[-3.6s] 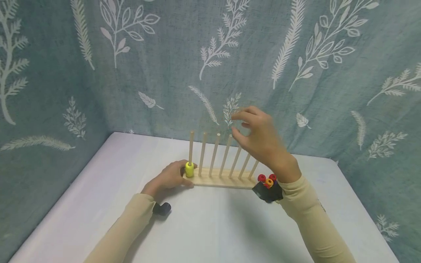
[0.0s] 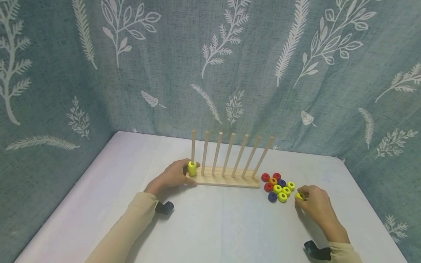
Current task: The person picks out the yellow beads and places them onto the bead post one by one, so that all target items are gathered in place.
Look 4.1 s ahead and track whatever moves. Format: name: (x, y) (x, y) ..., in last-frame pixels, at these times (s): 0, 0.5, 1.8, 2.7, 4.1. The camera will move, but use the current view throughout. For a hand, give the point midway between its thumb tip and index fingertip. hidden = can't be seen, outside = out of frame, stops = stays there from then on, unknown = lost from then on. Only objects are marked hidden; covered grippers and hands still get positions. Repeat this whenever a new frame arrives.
yellow bead: (299, 196) (301, 195) (300, 182) (290, 172) (269, 163)
right hand: (291, 196) (293, 193) (292, 181) (282, 173) (261, 165)

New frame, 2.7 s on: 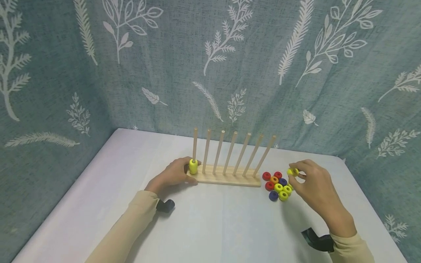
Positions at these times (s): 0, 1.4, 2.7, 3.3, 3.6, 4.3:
yellow bead: (293, 172) (272, 162) (247, 157) (234, 154) (228, 151) (207, 143)
right hand: (284, 172) (263, 164) (238, 160) (225, 156) (219, 153) (200, 144)

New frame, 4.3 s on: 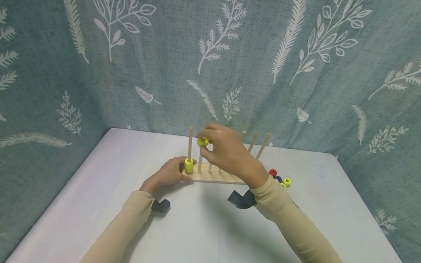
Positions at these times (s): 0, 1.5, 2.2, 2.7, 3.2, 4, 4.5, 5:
yellow bead: (203, 142) (190, 125) (189, 158) stops
right hand: (195, 143) (183, 127) (183, 128) (204, 121) (262, 120) (290, 166) (286, 181) (284, 183)

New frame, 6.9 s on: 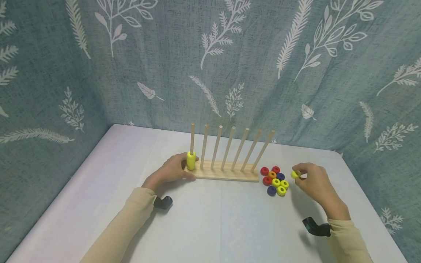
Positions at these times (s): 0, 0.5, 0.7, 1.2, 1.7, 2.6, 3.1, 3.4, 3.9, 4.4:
yellow bead: (295, 174) (296, 169) (295, 168) (288, 163) (278, 159) (249, 147) (235, 140) (227, 134) (212, 128) (200, 125)
right hand: (288, 174) (288, 169) (288, 168) (281, 164) (269, 161) (241, 150) (227, 142) (219, 136) (205, 130) (192, 126)

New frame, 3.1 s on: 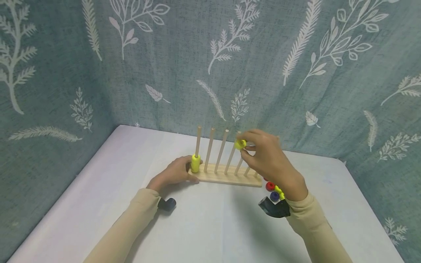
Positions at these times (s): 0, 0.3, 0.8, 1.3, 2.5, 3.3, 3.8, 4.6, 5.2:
yellow bead: (240, 144) (232, 138) (218, 131) (206, 128) (201, 129) (196, 153) stops
right hand: (234, 146) (226, 140) (212, 133) (200, 129) (193, 128) (213, 128) (262, 134) (291, 175) (279, 188)

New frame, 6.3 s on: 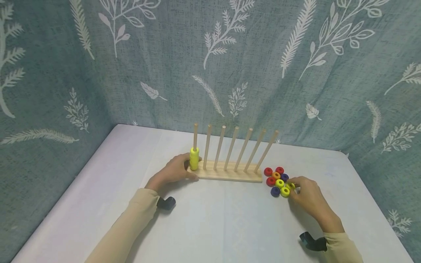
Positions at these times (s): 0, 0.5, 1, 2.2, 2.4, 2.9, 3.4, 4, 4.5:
yellow bead: (290, 186) (292, 189) (296, 190) (298, 183) (296, 183) (294, 181) (290, 178) (284, 173) (276, 170)
right hand: (282, 188) (282, 190) (286, 190) (288, 183) (287, 183) (284, 181) (281, 178) (275, 175) (266, 172)

